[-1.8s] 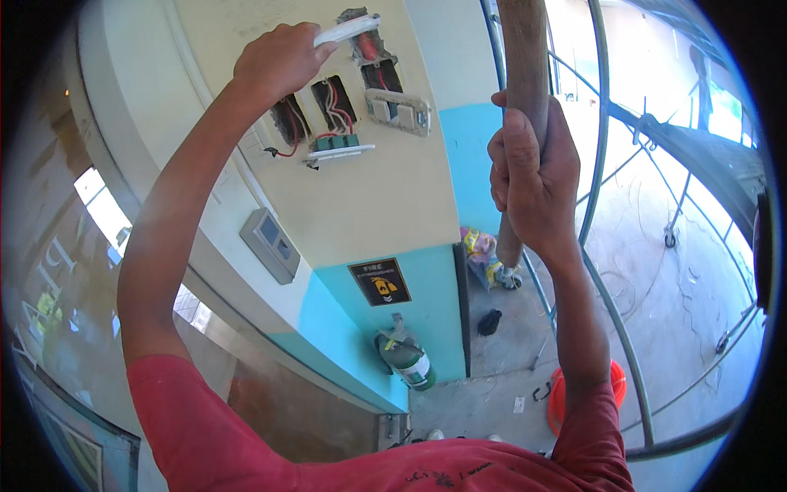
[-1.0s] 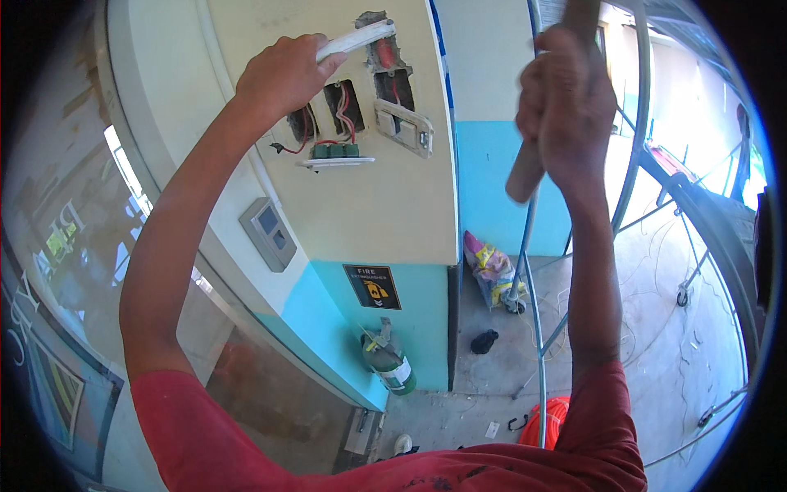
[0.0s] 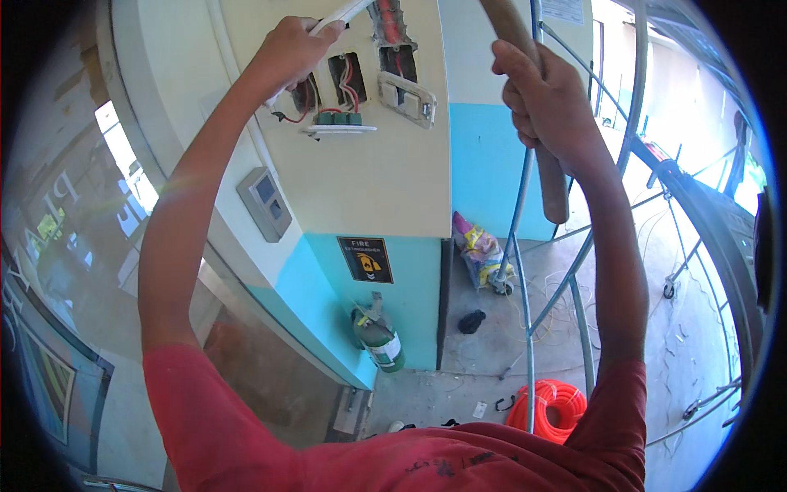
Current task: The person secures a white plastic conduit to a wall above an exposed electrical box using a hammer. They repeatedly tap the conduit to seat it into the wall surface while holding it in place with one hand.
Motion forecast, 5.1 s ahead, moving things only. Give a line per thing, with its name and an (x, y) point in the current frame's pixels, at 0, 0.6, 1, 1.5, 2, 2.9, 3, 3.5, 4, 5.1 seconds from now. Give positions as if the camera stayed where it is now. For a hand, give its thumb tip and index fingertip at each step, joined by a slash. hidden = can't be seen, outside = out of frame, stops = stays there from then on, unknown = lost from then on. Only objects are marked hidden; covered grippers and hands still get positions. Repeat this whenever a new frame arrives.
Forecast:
short white plastic conduit: (322, 27) (330, 46) (338, 47) (342, 46) (342, 46) (300, 19) (335, 36) (337, 49) (340, 40) (336, 50)
wooden-handled claw hammer: (521, 49) (539, 80) (563, 95) (578, 89) (560, 88) (547, 71) (543, 72) (567, 104) (502, 57) (513, 36)
left hand: (344, 31)/(327, 50) (349, 44)/(328, 59) (351, 51)/(334, 66) (350, 48)/(332, 62) (353, 50)/(336, 64) (330, 15)/(309, 39) (351, 32)/(329, 48) (352, 47)/(331, 56) (353, 42)/(327, 49) (351, 47)/(334, 60)
right hand: (493, 53)/(497, 79) outside outside/(488, 0) outside outside/(487, 22) (516, 70)/(526, 106) (515, 75)/(525, 108) outside (455, 31)/(475, 52) outside/(490, 41)

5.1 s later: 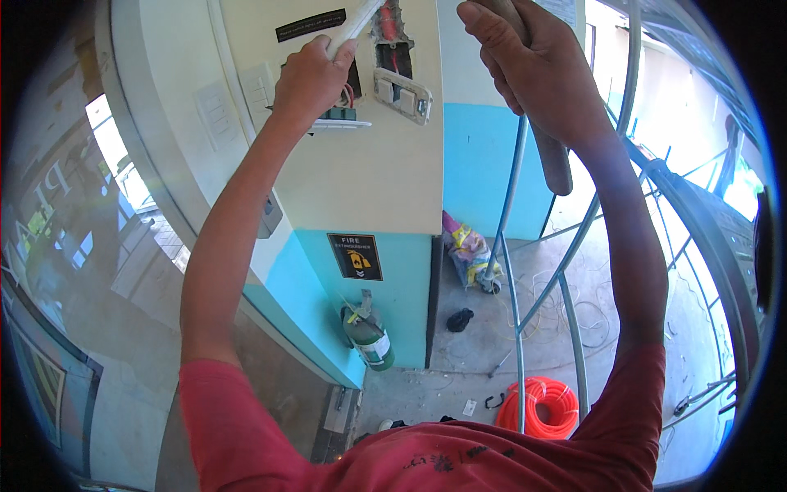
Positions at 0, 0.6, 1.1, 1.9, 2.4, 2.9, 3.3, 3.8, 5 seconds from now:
short white plastic conduit: (337, 44) (348, 49) (346, 39) (352, 35) (352, 34) (361, 26) (356, 38) (337, 59) (333, 51)
wooden-handled claw hammer: (514, 37) (559, 98) (547, 77) (513, 92) (510, 44) (524, 37) (549, 74) (555, 171) (544, 81)
left hand: (352, 42)/(333, 55) (362, 51)/(341, 64) (358, 39)/(334, 54) (359, 44)/(338, 54) (358, 39)/(334, 48) (363, 35)/(339, 46) (367, 50)/(345, 62) (349, 56)/(335, 71) (346, 54)/(328, 61)
right hand: outside/(491, 41) outside outside/(456, 3) outside outside outside (498, 38)/(518, 73) (568, 221)/(553, 204) outside

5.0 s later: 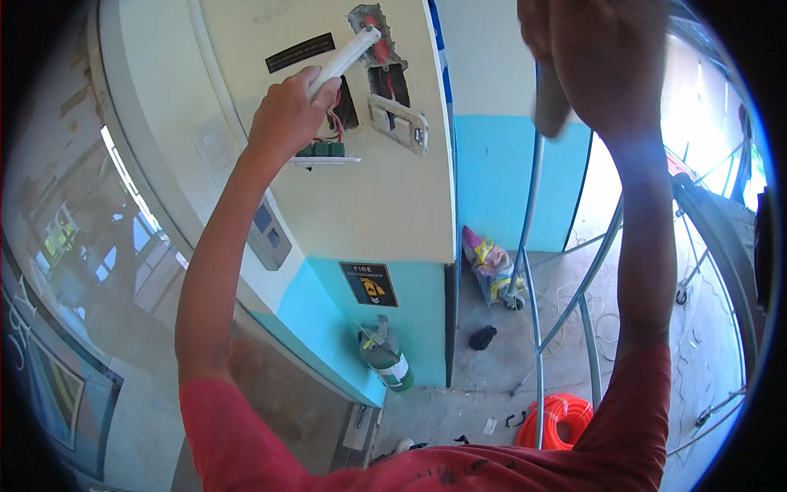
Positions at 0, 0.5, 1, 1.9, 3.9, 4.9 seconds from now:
short white plastic conduit: (325, 76) (327, 73) (320, 68) hidden (348, 487) (386, 422)
wooden-handled claw hammer: (552, 98) (566, 84) (546, 105) hidden outside (402, 447)
left hand: (338, 79)/(321, 87) (339, 75)/(325, 86) (327, 76)/(316, 71) (461, 399)/(462, 395) (372, 489)/(373, 491) (407, 424)/(406, 428)
right hand: outside outside (521, 115)/(535, 154) (489, 429)/(488, 430) unknown

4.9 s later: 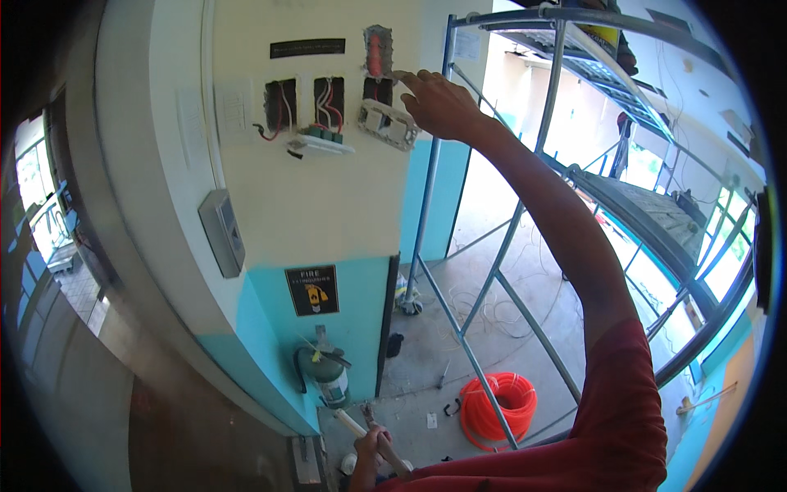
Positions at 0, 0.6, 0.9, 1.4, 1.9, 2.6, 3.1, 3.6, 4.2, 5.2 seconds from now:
short white plastic conduit: (359, 432) (357, 376) (419, 344) (404, 131) (414, 91) (405, 78) (401, 76) (401, 79) (405, 75) (410, 84)
wooden-handled claw hammer: (386, 449) (374, 409) (420, 383) (473, 340) (518, 229) (442, 44) (445, 57) (449, 53) (485, 19) (496, 64)
left hand: (380, 426)/(381, 430) (376, 375)/(372, 377) (428, 349)/(417, 346) (407, 138)/(408, 131) (415, 101)/(423, 101) (406, 79)/(419, 95) (406, 78)/(418, 90) (404, 76)/(416, 92) (408, 76)/(417, 93) (414, 88)/(422, 102)
right hand: (408, 97)/(403, 75) (382, 353)/(402, 350) (404, 389)/(408, 383) (466, 358)/(465, 355) (492, 267)/(495, 254) (444, 64)/(458, 46) (447, 64)/(467, 56) (455, 83)/(449, 65) (477, 45)/(485, 41) (480, 48)/(495, 78)

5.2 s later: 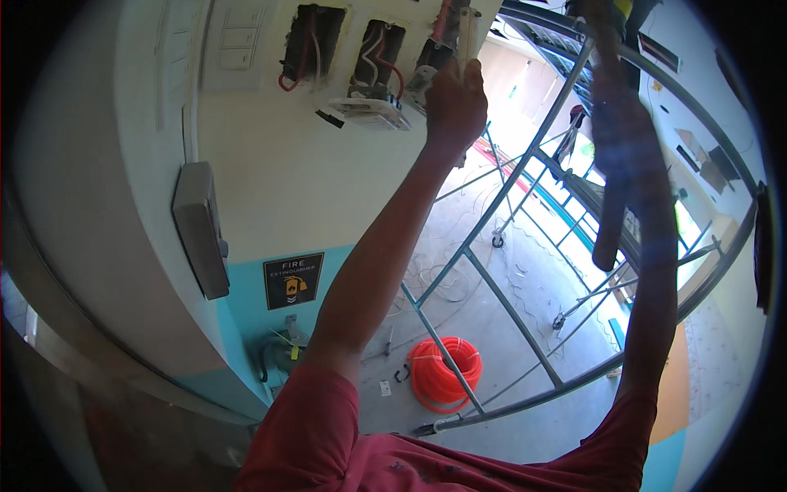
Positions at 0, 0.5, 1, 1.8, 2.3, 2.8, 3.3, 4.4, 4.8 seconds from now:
short white plastic conduit: (466, 59) (452, 51) (448, 63) outside (410, 19) (408, 29) (410, 34) (428, 46) (425, 43)
wooden-handled claw hammer: (611, 105) (588, 94) (556, 133) (515, 349) (534, 255) (625, 155) (640, 136) (600, 149) (641, 206)
left hand: (476, 66)/(471, 81) (477, 66)/(474, 88) (454, 63)/(447, 84) outside (431, 17)/(396, 31) (436, 24)/(400, 47) (439, 32)/(399, 54) (433, 39)/(395, 63) (459, 27)/(418, 44)
right hand: (608, 86)/(598, 111) (594, 79)/(583, 113) (551, 111)/(537, 143) (517, 362)/(508, 356) (539, 275)/(526, 256) (613, 36)/outside (628, 4)/outside (564, 11)/outside (625, 94)/(623, 45)

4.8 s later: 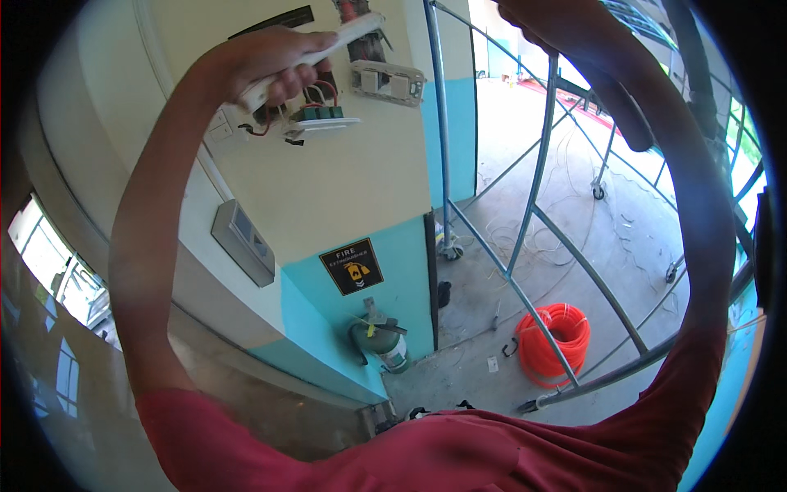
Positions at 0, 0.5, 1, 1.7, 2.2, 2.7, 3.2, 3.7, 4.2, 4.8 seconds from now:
short white plastic conduit: (314, 58) (307, 45) (327, 52) (327, 47) (328, 48) (335, 55) (338, 48) (336, 58) (299, 57) (310, 47)
wooden-handled claw hammer: (603, 84) (534, 34) outside (409, 1) (461, 8) (407, 1) outside (499, 19) (518, 282) (503, 178)
left hand: (327, 28)/(312, 60) (325, 35)/(305, 59) (344, 47)/(329, 69) (342, 44)/(333, 72) (339, 46)/(325, 67) (348, 50)/(333, 68) (352, 46)/(343, 69) (342, 64)/(327, 81) (309, 57)/(300, 77) (325, 45)/(306, 59)
right hand: outside (507, 20)/outside outside (401, 1)/outside (447, 1)/outside outside outside (495, 31)/outside (513, 286)/(515, 296) (508, 201)/(506, 198)

